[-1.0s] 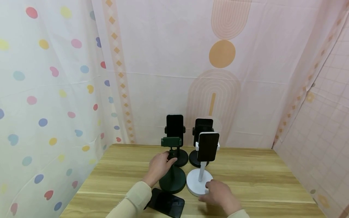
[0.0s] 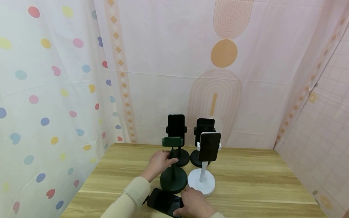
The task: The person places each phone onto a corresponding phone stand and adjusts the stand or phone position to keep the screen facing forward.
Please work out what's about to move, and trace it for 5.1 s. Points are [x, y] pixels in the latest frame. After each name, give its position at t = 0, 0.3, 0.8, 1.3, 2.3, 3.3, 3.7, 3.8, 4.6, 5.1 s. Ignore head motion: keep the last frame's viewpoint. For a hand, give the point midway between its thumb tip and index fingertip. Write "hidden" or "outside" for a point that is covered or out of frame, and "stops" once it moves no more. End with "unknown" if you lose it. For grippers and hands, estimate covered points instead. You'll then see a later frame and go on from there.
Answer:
black smartphone: [166, 203] [166, 203] [166, 202] [166, 202] [166, 203] [168, 205] [170, 202] [171, 201] [174, 189] hidden
left hand: [167, 160] [166, 160] [167, 160] [167, 160] [167, 160] [167, 162] [165, 164] [165, 162] [155, 146] unknown
right hand: [170, 205] [169, 206] [167, 208] [164, 206] [164, 206] [168, 208] [170, 206] [170, 205] [172, 195] unknown

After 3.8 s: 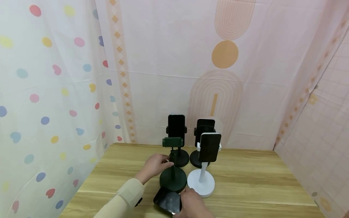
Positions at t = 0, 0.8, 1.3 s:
black smartphone: [170, 202] [174, 190] hidden
left hand: [165, 163] [155, 146] unknown
right hand: [169, 205] [172, 196] unknown

